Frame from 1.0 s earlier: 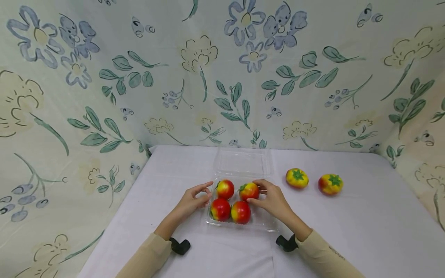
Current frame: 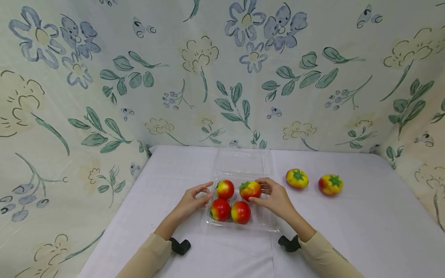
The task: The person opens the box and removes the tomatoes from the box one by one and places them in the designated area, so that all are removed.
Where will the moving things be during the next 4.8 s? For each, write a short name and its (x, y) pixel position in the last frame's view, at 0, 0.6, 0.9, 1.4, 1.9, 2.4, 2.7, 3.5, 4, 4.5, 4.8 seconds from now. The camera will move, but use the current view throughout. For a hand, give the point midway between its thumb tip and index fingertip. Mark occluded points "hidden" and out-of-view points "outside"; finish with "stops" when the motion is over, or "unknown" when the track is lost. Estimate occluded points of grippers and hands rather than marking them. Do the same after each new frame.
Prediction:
red and yellow tomato: (250, 191) (250, 189) (252, 188) (258, 186) (265, 185) (270, 184) (275, 184) (284, 184) (291, 182) (297, 182) (302, 182)
right hand: (256, 191) (257, 189) (259, 188) (265, 187) (273, 185) (279, 185) (284, 185) (293, 184) (302, 183) (307, 184) (312, 184)

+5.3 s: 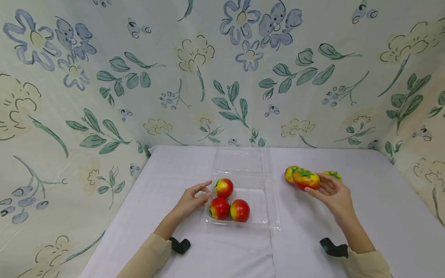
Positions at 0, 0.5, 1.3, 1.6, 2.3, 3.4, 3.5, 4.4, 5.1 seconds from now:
red and yellow tomato: (307, 180) (315, 179) (329, 179) (336, 179) (349, 178) (363, 177) (364, 178) stops
right hand: (317, 181) (325, 181) (340, 180) (347, 180) (360, 180) (373, 178) stops

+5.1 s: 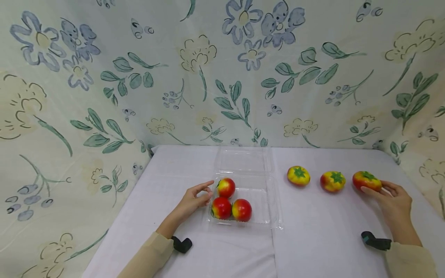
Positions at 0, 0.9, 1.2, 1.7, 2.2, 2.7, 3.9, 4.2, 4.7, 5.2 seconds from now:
right hand: (378, 181) (378, 181) (377, 182) (376, 184) (378, 182) (381, 185) (377, 176) (369, 176) (347, 179) (330, 180)

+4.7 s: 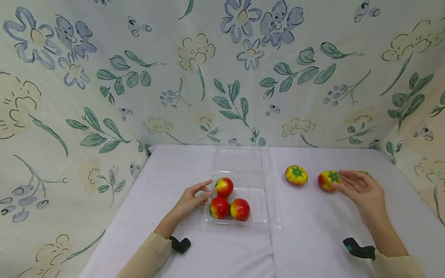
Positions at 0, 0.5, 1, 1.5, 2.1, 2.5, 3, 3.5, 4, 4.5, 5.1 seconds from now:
right hand: (345, 178) (328, 179) (307, 185) (288, 191) (275, 196) (265, 202) (252, 206) (244, 207) (240, 208) stops

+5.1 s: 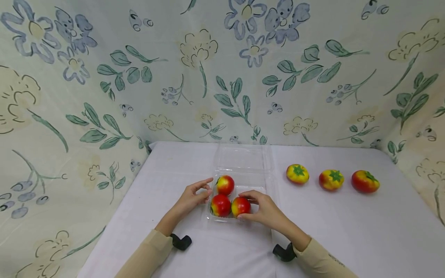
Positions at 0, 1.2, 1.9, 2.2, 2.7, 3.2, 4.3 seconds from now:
red and yellow tomato: (241, 207) (244, 206) (248, 201) (250, 199) (252, 196) (259, 192) (274, 188)
right hand: (241, 207) (245, 207) (250, 201) (253, 198) (257, 195) (265, 191) (282, 187)

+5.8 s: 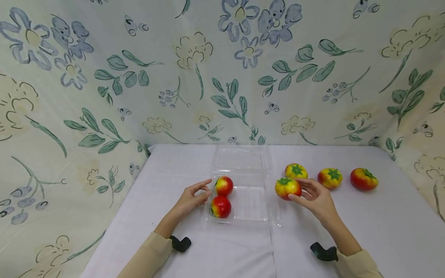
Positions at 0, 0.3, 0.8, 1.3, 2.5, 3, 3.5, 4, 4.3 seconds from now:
red and yellow tomato: (289, 188) (291, 189) (294, 191) (295, 193) (295, 196) (296, 197) (297, 198) stops
right hand: (297, 187) (301, 188) (303, 190) (304, 191) (304, 194) (304, 195) (305, 196) (307, 198) (309, 199)

